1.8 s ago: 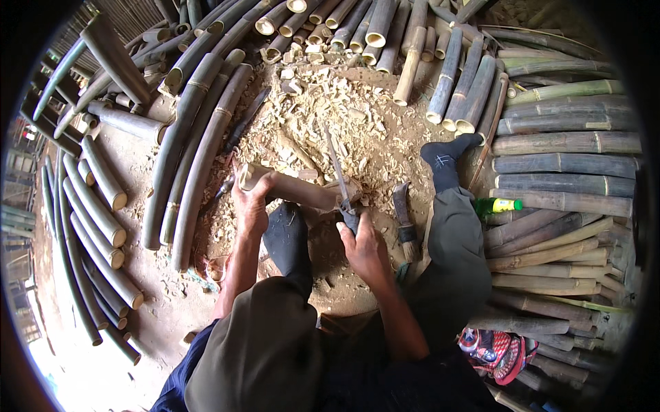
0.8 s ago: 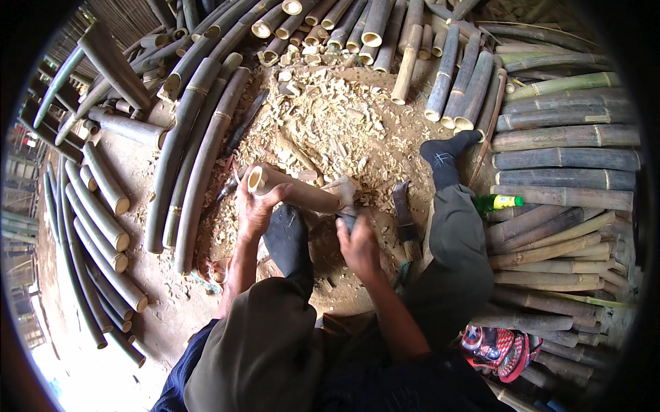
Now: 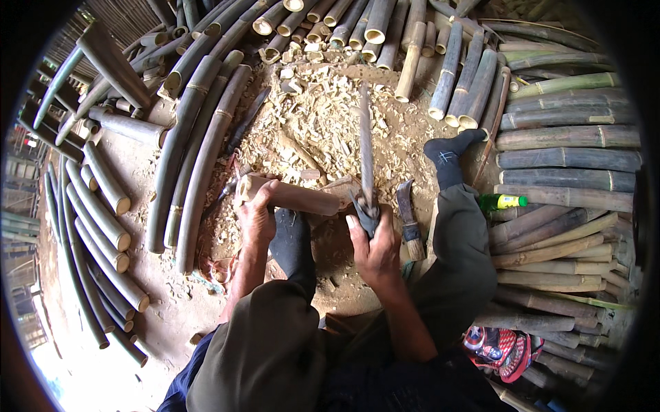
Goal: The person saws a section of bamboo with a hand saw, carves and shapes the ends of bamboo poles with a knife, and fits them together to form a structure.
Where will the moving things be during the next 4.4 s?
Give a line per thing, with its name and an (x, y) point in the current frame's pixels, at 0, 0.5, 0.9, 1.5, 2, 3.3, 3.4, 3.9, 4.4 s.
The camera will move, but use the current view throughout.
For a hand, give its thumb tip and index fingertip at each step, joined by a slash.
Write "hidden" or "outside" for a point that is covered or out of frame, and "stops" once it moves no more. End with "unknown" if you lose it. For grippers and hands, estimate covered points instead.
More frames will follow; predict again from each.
short bamboo tube: (290, 197) (295, 193) (300, 198) (302, 200) (294, 202) (233, 162) stops
narrow carving knife: (367, 168) (366, 197) (364, 198) (348, 197) (341, 200) (548, 359) (538, 339) (489, 209) (472, 207)
notched wooden block: (341, 192) (341, 192) (341, 192) (341, 192) (341, 192) (341, 192) (341, 192) (341, 192) (343, 140)
left hand: (273, 185)/(263, 175) (284, 186)/(267, 173) (293, 196)/(279, 180) (296, 206)/(286, 180) (266, 201)/(264, 185) (282, 276)/(285, 261) (279, 283)/(277, 267) (284, 256)/(272, 220) (293, 164)/(303, 136)
right hand: (346, 220)/(363, 208) (342, 228)/(356, 222) (349, 226)/(362, 221) (350, 228)/(365, 221) (340, 237)/(356, 235) (530, 330)/(527, 332) (518, 303)/(518, 303) (461, 221)/(468, 223) (461, 225)/(471, 222)

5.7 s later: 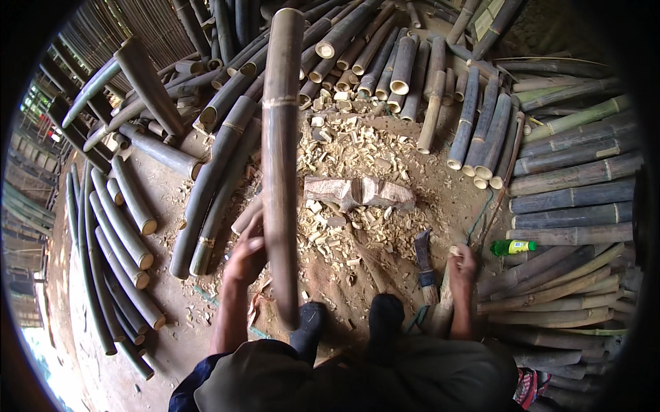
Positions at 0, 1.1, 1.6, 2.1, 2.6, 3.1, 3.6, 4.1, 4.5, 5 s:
short bamboo tube: (249, 214) (249, 214) (249, 214) (249, 214) (308, 187) (339, 194) (347, 214) (346, 238) (337, 245) (353, 254)
long brown bamboo pole: (280, 165) (364, 204) (365, 190) (363, 196) stops
broad dark machete: (289, 158) (289, 158) (283, 153) (400, 209) (396, 229) (388, 229) (401, 235) (414, 233) (419, 255) (405, 250)
left hand: (273, 240)/(278, 212) (369, 232)/(347, 221) (277, 173)/(265, 165) (317, 214)/(301, 188) (305, 197)/(313, 190) (340, 206)/(346, 193) (346, 220)/(347, 202) (372, 251)/(371, 217) (324, 215)/(332, 209) (348, 261)/(322, 205)
right hand: (449, 256)/(457, 246) (351, 306)/(349, 288) (353, 279)/(352, 264) (402, 212)/(391, 209) (389, 236)/(381, 235) (375, 236)/(374, 238) (388, 244)/(387, 240) (420, 234)/(402, 240) (421, 254)/(416, 248) (386, 272)/(394, 264)

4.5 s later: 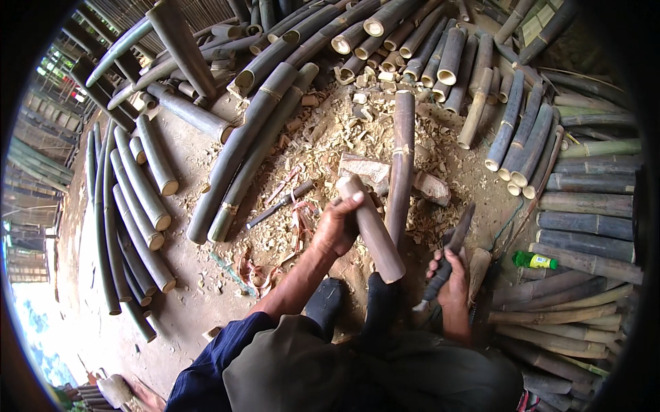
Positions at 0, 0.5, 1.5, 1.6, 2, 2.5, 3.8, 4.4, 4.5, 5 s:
short bamboo tube: (371, 229) (385, 241) (425, 220) (427, 222) (420, 203) (409, 216) (420, 218) (416, 173) (419, 177) (274, 188)
broad dark machete: (451, 252) (437, 245) (433, 197) (434, 194) (497, 299) (504, 332) hidden (436, 239) (443, 233) (446, 231)
left hand: (362, 196)/(369, 191) (378, 247)/(360, 185) (460, 254)/(470, 218) (454, 252)/(464, 220) (428, 212)/(429, 187) (420, 214)/(421, 191) (454, 250)/(462, 216) (437, 155)/(432, 130) (439, 161)/(433, 138) (392, 252)/(396, 214)
right hand: (450, 250)/(446, 244) (414, 263)/(421, 257) (410, 203)/(417, 196) (421, 212)/(426, 205) (487, 306)/(477, 296) (505, 334)/(486, 321) (458, 241)/(460, 234) (454, 253)/(452, 242) (463, 246)/(461, 236) (435, 241)/(437, 226)

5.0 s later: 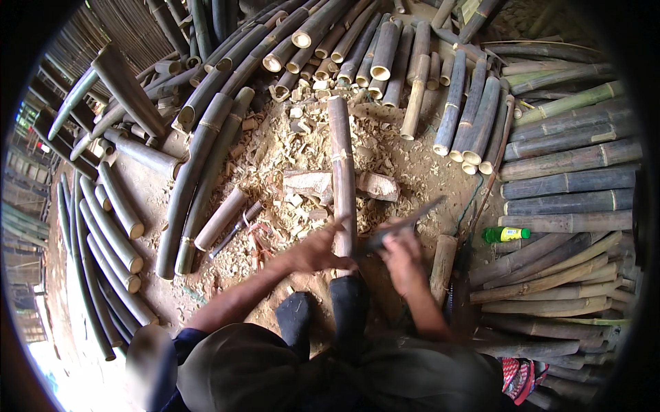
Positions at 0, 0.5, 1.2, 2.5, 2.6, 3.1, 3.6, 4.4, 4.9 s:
broad dark machete: (398, 227) (264, 210) (312, 198) (321, 201) (324, 201) (318, 198) (324, 201) (319, 208) (320, 209)
pale frayed bamboo club: (441, 270) (439, 280) (414, 257) (462, 135) (376, 208) (357, 172) (477, 120) (385, 198) (468, 171)
left hand: (349, 257)/(346, 219) (264, 235)/(263, 232) (300, 205)/(290, 204) (313, 206)/(294, 202) (316, 206)/(297, 202) (319, 209)/(299, 205) (320, 209)/(298, 210) (312, 220)/(302, 223) (302, 207)/(292, 210)
right hand: (390, 238)/(391, 223) (419, 315)/(441, 309) (413, 280)/(419, 258) (425, 192)/(452, 148) (393, 213)/(412, 172) (421, 129)/(453, 86) (443, 134)/(482, 93) (397, 228)/(408, 183) (460, 195)/(458, 190)

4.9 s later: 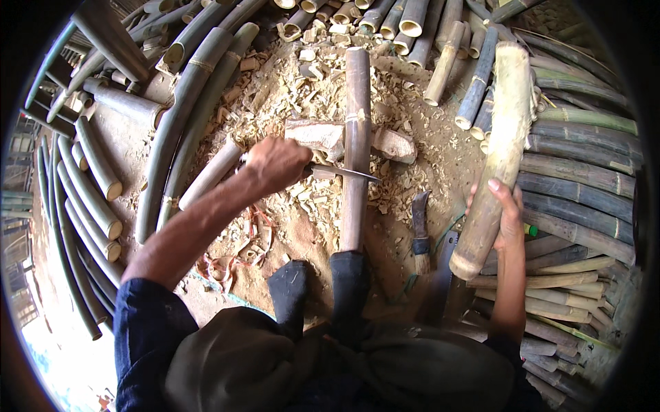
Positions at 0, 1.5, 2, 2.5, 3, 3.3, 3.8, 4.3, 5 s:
broad dark machete: (323, 169) (317, 208) (313, 205) (316, 203) (311, 200) (310, 198) (317, 195) (314, 195) (329, 155)
pale frayed bamboo club: (501, 160) (377, 275) (394, 222) (386, 255) (372, 247) (374, 231) (389, 226) (375, 171) (444, 161)
left hand: (302, 166)/(290, 168) (289, 208)/(288, 208) (286, 205)/(286, 203) (290, 199)/(288, 198) (282, 194)/(283, 193) (285, 192)/(283, 187) (291, 191)/(290, 184) (308, 210)/(306, 196) (317, 158)/(299, 156)
right hand: (491, 184)/(484, 175) (425, 243)/(413, 214) (426, 227)/(417, 201) (418, 223)/(413, 213) (413, 235)/(404, 210) (417, 228)/(406, 205) (421, 216)/(413, 200) (423, 227)/(433, 185) (438, 202)/(441, 168)

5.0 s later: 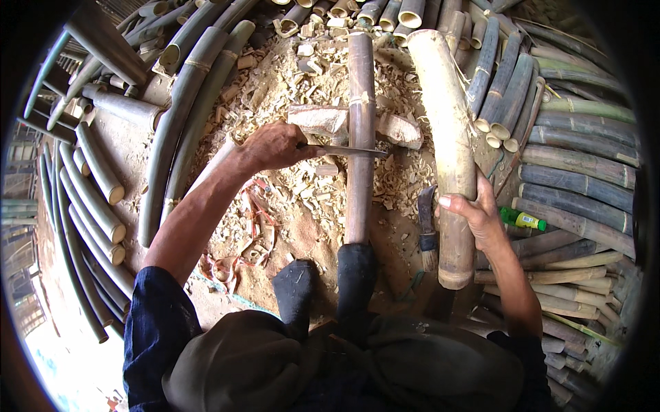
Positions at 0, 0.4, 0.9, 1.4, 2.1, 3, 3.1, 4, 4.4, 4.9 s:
broad dark machete: (332, 150) (325, 154) (324, 154) (323, 154) (325, 160) (320, 200) (320, 197) (312, 192) (311, 193) (314, 185)
pale frayed bamboo club: (452, 154) (483, 116) (549, 92) (559, 87) (496, 123) (446, 165) (442, 164) (388, 201) (379, 261) (392, 192)
left hand: (320, 154)/(302, 153) (319, 161)/(289, 159) (316, 160)/(290, 156) (315, 163)/(289, 160) (309, 168)/(299, 163) (302, 205)/(296, 194) (301, 204)/(294, 194) (281, 189)/(282, 191) stops
right hand: (446, 198)/(449, 162) (453, 172)/(475, 128) (512, 97)/(529, 68) (531, 77)/(535, 46) (484, 166)/(480, 139) (442, 204)/(441, 184) (437, 204)/(438, 178) (423, 209)/(414, 179) (420, 228)/(409, 206) (426, 195)/(416, 172)

